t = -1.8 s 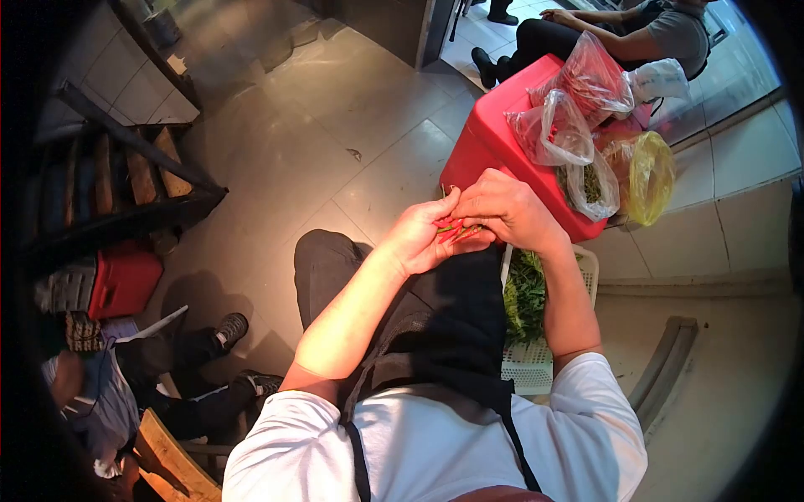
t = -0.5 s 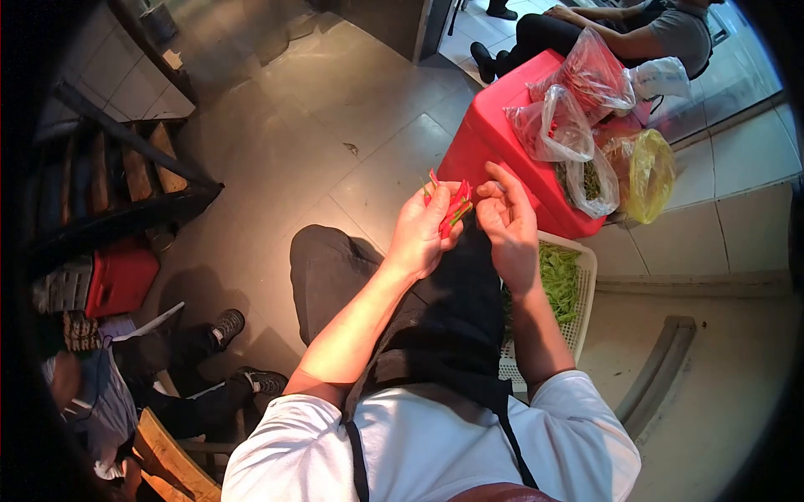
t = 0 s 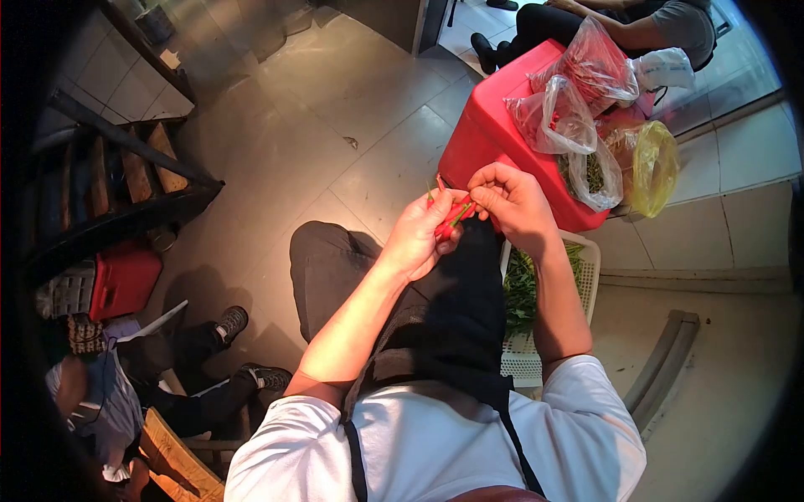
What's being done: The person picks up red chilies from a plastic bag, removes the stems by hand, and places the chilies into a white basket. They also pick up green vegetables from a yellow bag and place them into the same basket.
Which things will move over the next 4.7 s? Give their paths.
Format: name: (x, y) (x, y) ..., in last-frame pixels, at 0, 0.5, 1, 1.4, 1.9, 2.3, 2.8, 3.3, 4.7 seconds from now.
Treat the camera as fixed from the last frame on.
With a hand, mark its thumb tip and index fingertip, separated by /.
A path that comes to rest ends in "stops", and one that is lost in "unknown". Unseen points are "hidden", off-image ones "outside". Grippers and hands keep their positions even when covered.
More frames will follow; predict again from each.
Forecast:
bunch of red chilies: (451, 216) (427, 197) (428, 197) (450, 202) (506, 229) (516, 222) (529, 197) (498, 207) (467, 203)
left hand: (442, 188)/(464, 198) (410, 175)/(433, 175) (419, 184)/(435, 174) (451, 191)/(465, 182) (516, 236)/(522, 240) (526, 213)/(530, 215) (535, 186)/(541, 182) (510, 206)/(513, 191) (482, 204)/(487, 190)
right hand: (474, 192)/(470, 189) (489, 170)/(491, 164) (440, 233)/(436, 215) (467, 243)/(470, 229) (530, 236)/(532, 224) (637, 232)/(631, 233) (546, 218)/(557, 197) (517, 213)/(525, 194) (498, 191)/(498, 189)

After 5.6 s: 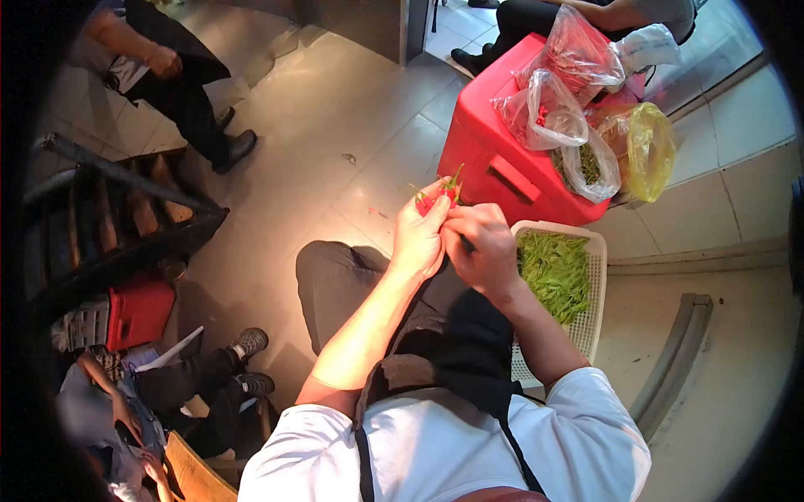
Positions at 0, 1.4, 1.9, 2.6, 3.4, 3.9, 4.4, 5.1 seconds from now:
bunch of red chilies: (437, 198) (264, 181) (242, 195) (279, 151) (328, 199) (322, 179) (352, 173) (464, 157)
single red chili: (378, 212) (378, 212) (262, 163) (319, 160) hidden hidden hidden hidden
left hand: (442, 194)/(446, 178) (264, 180)/(267, 174) (240, 192)/(246, 193) (280, 147)/(280, 141) (331, 195)/(323, 179) (331, 174)/(327, 156) (364, 164)/(360, 147) (477, 154)/(474, 141)
right hand: (451, 231)/(451, 223) (301, 171)/(306, 170) (288, 168)/(290, 161) (289, 137)/(290, 134) (345, 191)/(349, 179) (346, 169)/(350, 142) (395, 155)/(396, 139) (550, 152)/(546, 153)

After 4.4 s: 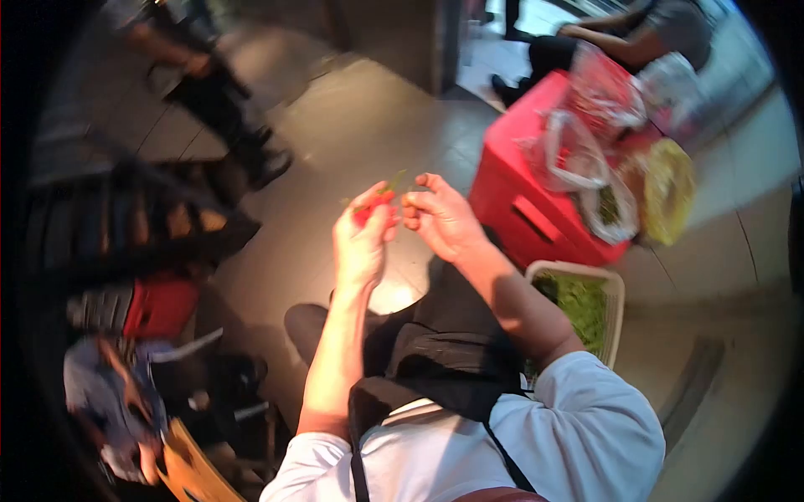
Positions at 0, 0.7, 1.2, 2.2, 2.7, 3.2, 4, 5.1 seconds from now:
bunch of red chilies: (373, 208) (477, 199) (447, 216) (448, 218) (467, 224) (460, 231) (460, 237) (484, 227)
left hand: (384, 201)/(382, 185) (489, 197)/(489, 183) (454, 213)/(453, 194) (459, 214)/(465, 197) (477, 219)/(484, 205) (468, 223)/(472, 211) (466, 226)/(472, 219) (491, 222)/(494, 215)
right hand: (413, 195)/(416, 179) (559, 196)/(557, 196) (464, 202)/(480, 187) (559, 190)/(568, 184) (514, 215)/(515, 192) (494, 208)/(500, 178) (494, 212)/(494, 185) (494, 236)/(501, 213)

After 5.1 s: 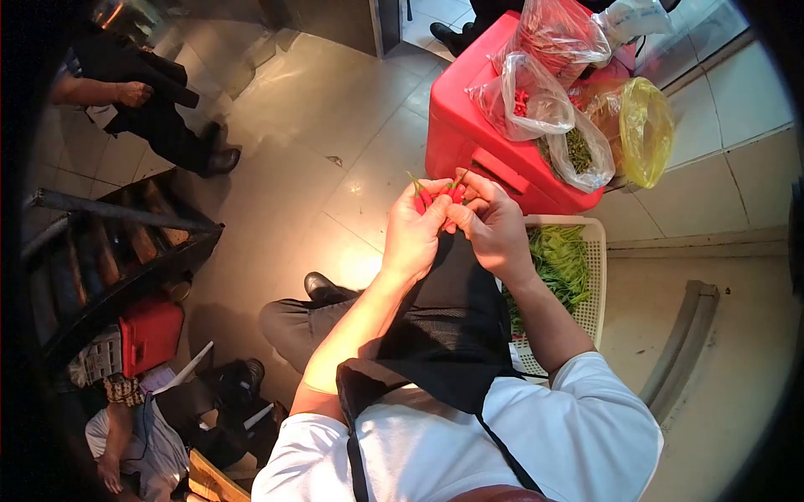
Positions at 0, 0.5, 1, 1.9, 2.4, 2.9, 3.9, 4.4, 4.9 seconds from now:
bunch of red chilies: (438, 200) (441, 205) (453, 198) (432, 196) (402, 214) (414, 224) (438, 212) (449, 204) (422, 201)
left hand: (445, 193)/(448, 184) (444, 193)/(454, 187) (443, 185)/(456, 182) (447, 193)/(450, 171) (418, 214)/(423, 190) (431, 229)/(441, 208) (453, 210)/(458, 196) (466, 203)/(469, 200) (429, 186)/(446, 188)
right hand: (451, 209)/(457, 179) (460, 197)/(463, 189) (490, 178)/(486, 172) (468, 185)/(462, 173) (445, 199)/(440, 184) (439, 210)/(423, 180) (558, 146)/(560, 138) (499, 211)/(491, 177) (534, 136)/(533, 128)

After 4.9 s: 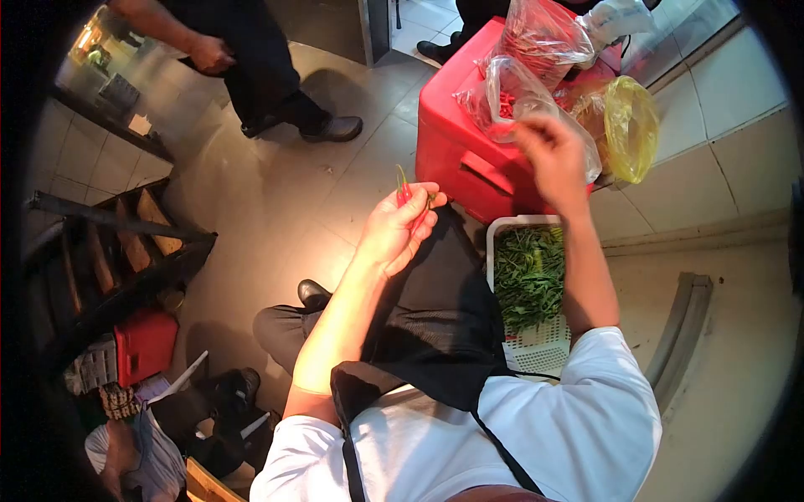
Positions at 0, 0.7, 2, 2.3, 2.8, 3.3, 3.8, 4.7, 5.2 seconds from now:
bunch of red chilies: (411, 201) (394, 205) (432, 215) (438, 208) (401, 205) (350, 218) (374, 213) (393, 210) (394, 227)
left hand: (418, 186)/(434, 188) (379, 180)/(411, 171) (425, 195)/(448, 188) (435, 186)/(458, 177) (386, 183)/(412, 164) (329, 199)/(358, 177) (367, 191)/(394, 175) (393, 196)/(418, 191) (401, 222)/(417, 223)
right hand: (518, 134)/(517, 127) (420, 186)/(411, 172) (455, 199)/(451, 191) (546, 150)/(548, 144) (430, 203)/(425, 182) (361, 218)/(354, 202) (517, 115)/(523, 111) (413, 214)/(414, 202) (420, 218)/(417, 211)

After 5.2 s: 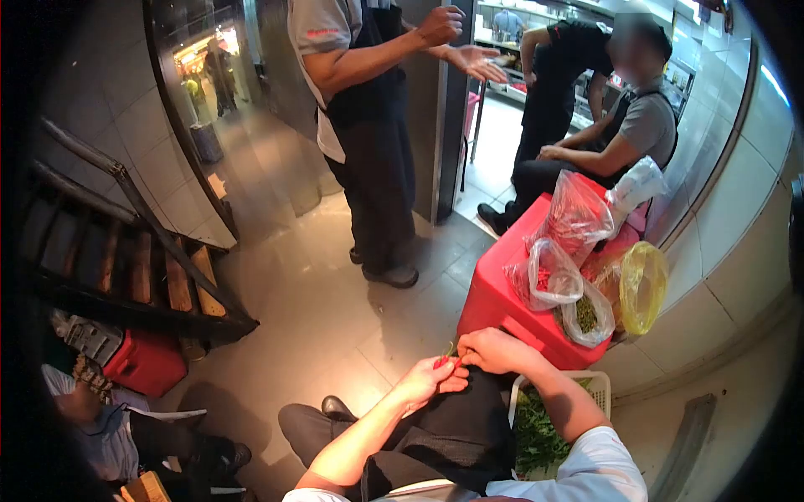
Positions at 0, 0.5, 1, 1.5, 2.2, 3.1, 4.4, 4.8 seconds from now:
bunch of red chilies: (445, 363) (440, 359) (441, 343) (442, 344) (446, 346) (474, 342) (442, 338) (434, 335)
left hand: (452, 360)/(462, 363) (450, 354)/(459, 362) (450, 339)/(456, 344) (450, 343)/(454, 349) (452, 342)/(460, 353) (482, 336)/(489, 345) (439, 324)/(467, 324) (439, 328)/(462, 328)
right hand: (467, 359)/(466, 353) (462, 354)/(465, 349) (468, 329)/(467, 319) (459, 335)/(461, 321) (464, 338)/(468, 319) (588, 304)/(595, 297) (457, 349)/(452, 342) (526, 311)/(530, 310)

